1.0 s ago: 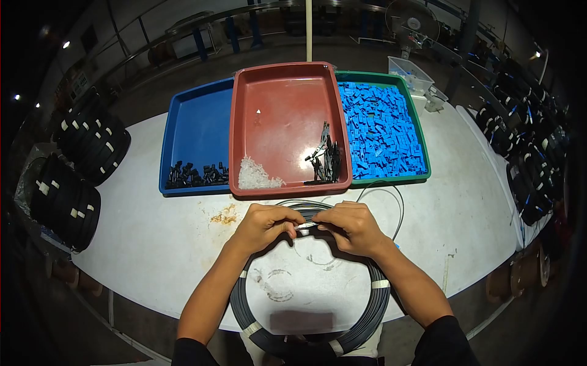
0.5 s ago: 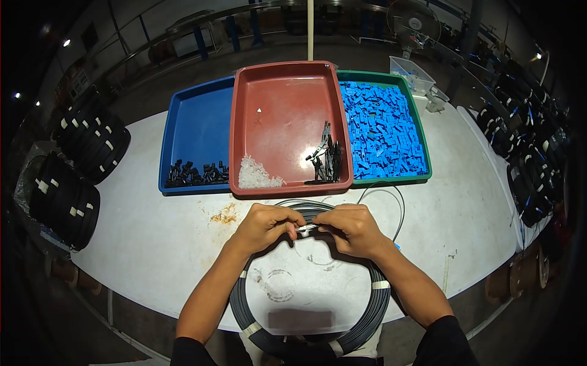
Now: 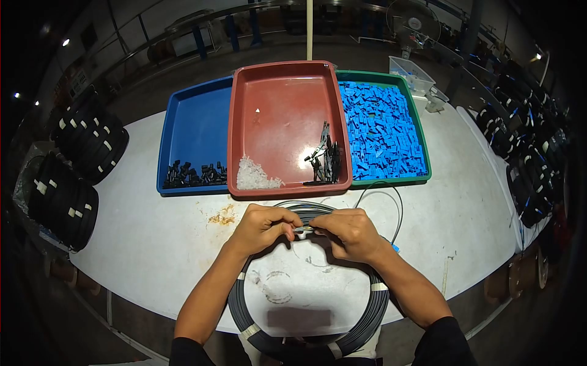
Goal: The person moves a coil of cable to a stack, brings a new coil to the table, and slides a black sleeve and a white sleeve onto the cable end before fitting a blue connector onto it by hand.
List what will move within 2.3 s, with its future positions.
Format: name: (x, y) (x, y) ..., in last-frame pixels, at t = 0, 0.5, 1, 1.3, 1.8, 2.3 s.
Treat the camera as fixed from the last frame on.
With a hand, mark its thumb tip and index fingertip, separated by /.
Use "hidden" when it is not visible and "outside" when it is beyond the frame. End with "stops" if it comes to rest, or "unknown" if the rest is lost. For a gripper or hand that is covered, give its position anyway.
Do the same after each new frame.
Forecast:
black cable end: (313, 229) (313, 230) (312, 230) (310, 227) (359, 177) (375, 167)
small white sleeve: (302, 230) (302, 232) (302, 232) (301, 226) (352, 172) (367, 163)
left hand: (287, 226)/(298, 223) (288, 227)/(299, 226) (285, 227)/(298, 228) (290, 222)/(296, 220) (303, 213)/(303, 193) (357, 141)/(364, 137)
right hand: (325, 234)/(314, 222) (323, 234)/(313, 224) (321, 234)/(312, 224) (319, 234)/(312, 221) (363, 183)/(365, 176) (375, 172)/(377, 168)

